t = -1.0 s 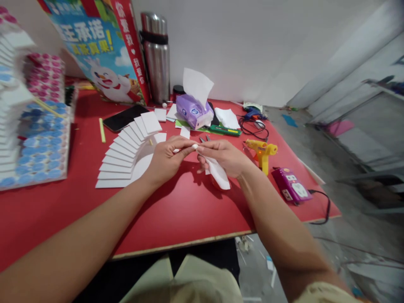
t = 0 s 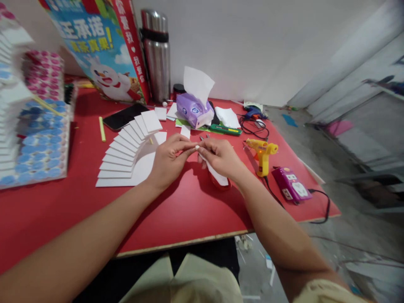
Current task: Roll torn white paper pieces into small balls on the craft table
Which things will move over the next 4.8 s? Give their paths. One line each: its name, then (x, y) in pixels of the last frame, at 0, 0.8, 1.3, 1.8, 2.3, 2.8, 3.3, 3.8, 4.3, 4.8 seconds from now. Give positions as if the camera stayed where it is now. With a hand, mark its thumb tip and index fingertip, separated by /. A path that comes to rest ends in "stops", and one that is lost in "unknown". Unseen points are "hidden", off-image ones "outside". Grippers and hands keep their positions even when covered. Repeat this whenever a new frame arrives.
white tissue paper piece: (213, 167) (213, 166) (211, 160) (194, 145) (194, 147) (205, 158) (212, 156) (196, 144) (195, 143) (200, 148)
right hand: (197, 148)/(199, 157) (202, 138)/(196, 149) (197, 145)/(198, 151) (197, 147)/(200, 158) (194, 146)/(196, 155) (197, 143)/(197, 153) (201, 141)/(196, 145) (197, 145)/(199, 152) (196, 143)/(197, 153) (198, 146)/(198, 154)

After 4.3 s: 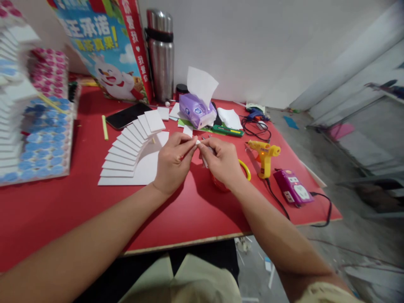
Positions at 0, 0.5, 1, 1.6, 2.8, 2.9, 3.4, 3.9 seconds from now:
white tissue paper piece: (198, 144) (202, 149) (209, 151) (208, 150) (197, 150) (197, 149) (199, 152) (214, 159)
right hand: (199, 143)/(199, 154) (200, 146)/(200, 155) (210, 131)/(194, 144) (203, 141)/(200, 148) (201, 149)/(199, 156) (200, 148)/(199, 156) (201, 150)/(199, 159) (207, 136)/(199, 151)

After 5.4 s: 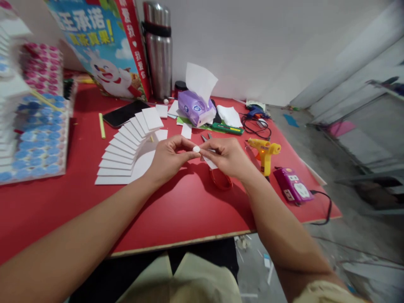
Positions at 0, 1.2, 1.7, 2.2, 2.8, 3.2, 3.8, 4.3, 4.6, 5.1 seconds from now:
white tissue paper piece: (199, 152) (205, 159) (206, 156) (204, 149) (195, 145) (194, 148) (196, 149) (203, 147) (205, 147) (199, 148)
left hand: (201, 153)/(195, 149) (198, 153)/(204, 155) (198, 150)/(203, 146) (197, 149)/(203, 143) (200, 147)/(197, 143) (199, 149)/(195, 147) (198, 150)/(200, 146) (202, 148)/(201, 146) (203, 148)/(201, 147) (203, 150)/(197, 148)
right hand: (200, 150)/(198, 156) (197, 152)/(201, 153) (203, 135)/(192, 152) (202, 140)/(199, 149) (199, 147)/(199, 153) (201, 151)/(197, 160) (196, 149)/(198, 158) (202, 140)/(204, 148) (201, 147)/(205, 151) (202, 150)/(198, 153)

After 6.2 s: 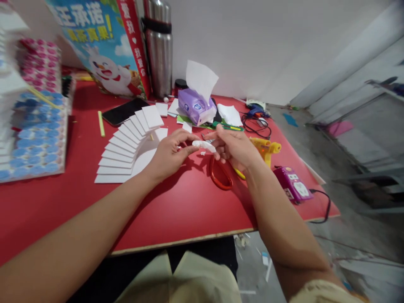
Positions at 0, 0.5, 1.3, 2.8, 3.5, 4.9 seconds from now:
left hand: (200, 146)/(202, 142) (199, 147)/(203, 144) (203, 146)/(200, 144) (201, 152)/(206, 152) (204, 149)/(206, 154) (202, 144)/(198, 145)
right hand: (210, 125)/(204, 139) (202, 143)/(199, 145) (201, 148)/(201, 150) (205, 150)/(200, 158) (212, 127)/(214, 145) (266, 158)/(273, 154)

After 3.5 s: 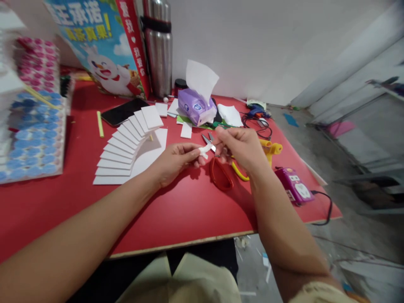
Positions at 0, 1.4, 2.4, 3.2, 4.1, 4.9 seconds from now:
white tissue paper piece: (205, 150) (200, 144) (197, 140) stops
yellow hot glue gun: (270, 150) (270, 150) (239, 145) (230, 153) (238, 149) (262, 150)
left hand: (204, 150)/(206, 155) (202, 145)/(198, 146) (198, 141)/(193, 142) (201, 142)/(194, 143) (199, 139)/(194, 144) (200, 143)/(195, 143)
right hand: (212, 128)/(214, 145) (267, 159)/(275, 155) (232, 148)/(228, 162) (222, 158)/(226, 171) (229, 153)/(232, 168) (252, 154)/(258, 161)

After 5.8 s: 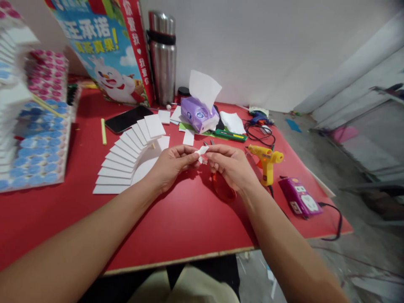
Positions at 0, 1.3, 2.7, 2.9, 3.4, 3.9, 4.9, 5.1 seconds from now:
left hand: (204, 154)/(198, 154) (204, 153)/(198, 155) (202, 160)/(193, 149) (206, 161)/(199, 149) (204, 154)/(204, 147) (202, 147)/(197, 157) (201, 154)/(198, 153) (195, 151)/(198, 150)
right hand: (207, 154)/(205, 150) (203, 156)/(199, 153) (206, 161)/(194, 155) (207, 163)/(195, 158) (214, 156)/(201, 153) (212, 158)/(199, 153) (228, 177)/(230, 166) (230, 174)/(233, 166)

